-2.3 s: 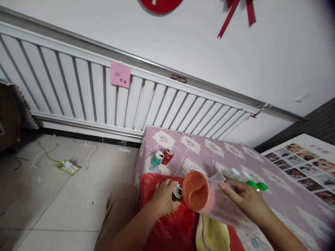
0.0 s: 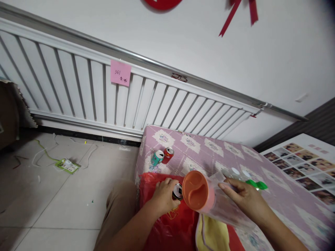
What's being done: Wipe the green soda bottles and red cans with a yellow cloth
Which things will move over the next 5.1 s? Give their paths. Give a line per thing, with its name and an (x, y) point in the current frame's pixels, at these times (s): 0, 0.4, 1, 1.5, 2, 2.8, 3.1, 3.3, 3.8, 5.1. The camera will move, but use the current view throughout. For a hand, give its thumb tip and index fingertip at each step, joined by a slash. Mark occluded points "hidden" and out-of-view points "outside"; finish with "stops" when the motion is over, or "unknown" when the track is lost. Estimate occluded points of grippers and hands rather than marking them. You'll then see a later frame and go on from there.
clear pitcher with orange lid: (216, 202) (216, 202) (217, 203) (216, 202) (220, 200) (202, 173) (198, 167) (197, 168) stops
yellow cloth: (213, 234) (213, 234) (213, 234) (213, 234) (213, 234) (213, 234) (213, 234) (213, 234) (213, 234) (216, 249)
left hand: (178, 203)/(180, 184) (178, 202)/(179, 184) (178, 202)/(179, 184) (178, 202)/(179, 184) (176, 202)/(179, 185) (171, 202)/(178, 185) stops
right hand: (217, 183)/(225, 194) (218, 183)/(226, 194) (220, 183)/(228, 195) (223, 186)/(231, 197) (244, 186)/(248, 199) unknown

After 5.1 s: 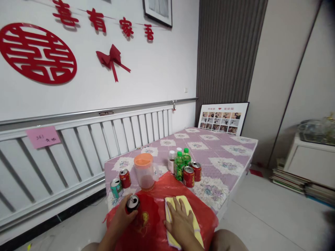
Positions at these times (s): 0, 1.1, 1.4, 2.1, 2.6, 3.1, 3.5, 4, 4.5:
yellow cloth: (182, 220) (182, 219) (181, 216) (157, 211) (155, 217) (155, 212) (156, 216) (157, 217) (155, 213)
right hand: (169, 223)/(168, 202) (171, 223)/(170, 201) (177, 217)/(172, 205) (158, 211)/(152, 197) (148, 214)/(141, 207) (149, 210)/(141, 203) (148, 216)/(141, 207) (148, 215)/(141, 206) (147, 212)/(141, 206)

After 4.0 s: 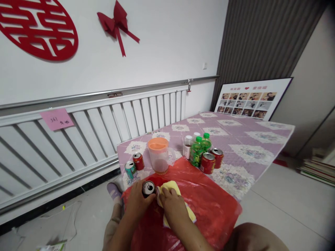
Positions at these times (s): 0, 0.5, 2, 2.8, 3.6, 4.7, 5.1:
left hand: (150, 193)/(147, 182) (147, 198)/(149, 180) (153, 194)/(151, 185) (149, 197)/(152, 183) (149, 197)/(153, 183) (149, 198)/(158, 180) (150, 197)/(154, 178)
right hand: (166, 199)/(157, 190) (164, 197)/(158, 190) (163, 199)/(159, 195) (163, 198)/(159, 195) (163, 199)/(157, 194) (163, 199)/(161, 198) (164, 199)/(161, 197)

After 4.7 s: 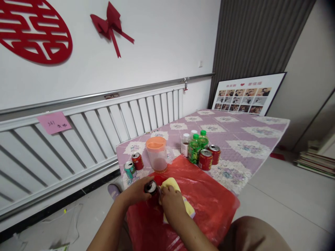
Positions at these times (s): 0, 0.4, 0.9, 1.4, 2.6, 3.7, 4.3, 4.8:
right hand: (163, 197)/(160, 196) (164, 197)/(160, 195) (165, 192)/(160, 188) (164, 196)/(161, 194) (164, 203)/(159, 198) (164, 192)/(157, 190) (161, 198)/(160, 199) (161, 196)/(159, 196)

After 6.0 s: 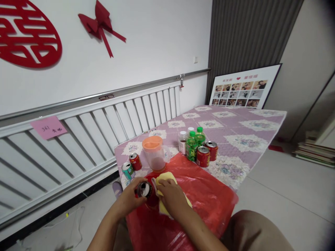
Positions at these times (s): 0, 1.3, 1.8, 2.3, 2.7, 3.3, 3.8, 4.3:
dark open soda can: (144, 190) (153, 187) (145, 181) (149, 187) stops
yellow cloth: (169, 193) (173, 182) (176, 184) (171, 189) (173, 191) stops
left hand: (142, 200)/(148, 182) (155, 195)/(155, 177) (149, 184)/(145, 174) (151, 190)/(148, 179) (153, 188)/(147, 178) (149, 197)/(146, 178) (152, 194)/(147, 182) (148, 197)/(145, 179)
right hand: (162, 191)/(155, 187) (166, 182)/(158, 178) (173, 186)/(164, 184) (164, 191)/(158, 187) (166, 193)/(159, 189) (163, 194)/(157, 190) stops

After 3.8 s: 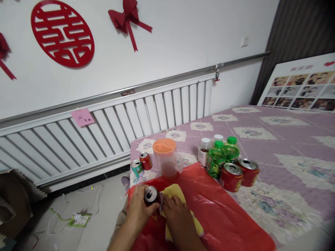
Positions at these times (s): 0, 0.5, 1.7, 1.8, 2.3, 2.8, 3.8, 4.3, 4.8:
yellow cloth: (178, 210) (175, 208) (177, 211) (176, 211) (175, 216) (174, 217) (175, 215) (175, 216) (172, 205)
right hand: (169, 207)/(161, 200) (165, 207)/(158, 201) (166, 209)/(158, 202) (165, 209)/(157, 202) (162, 215)/(157, 208) (162, 214)/(156, 209) (165, 212)/(158, 209) (169, 212)/(160, 203) (168, 208)/(161, 200)

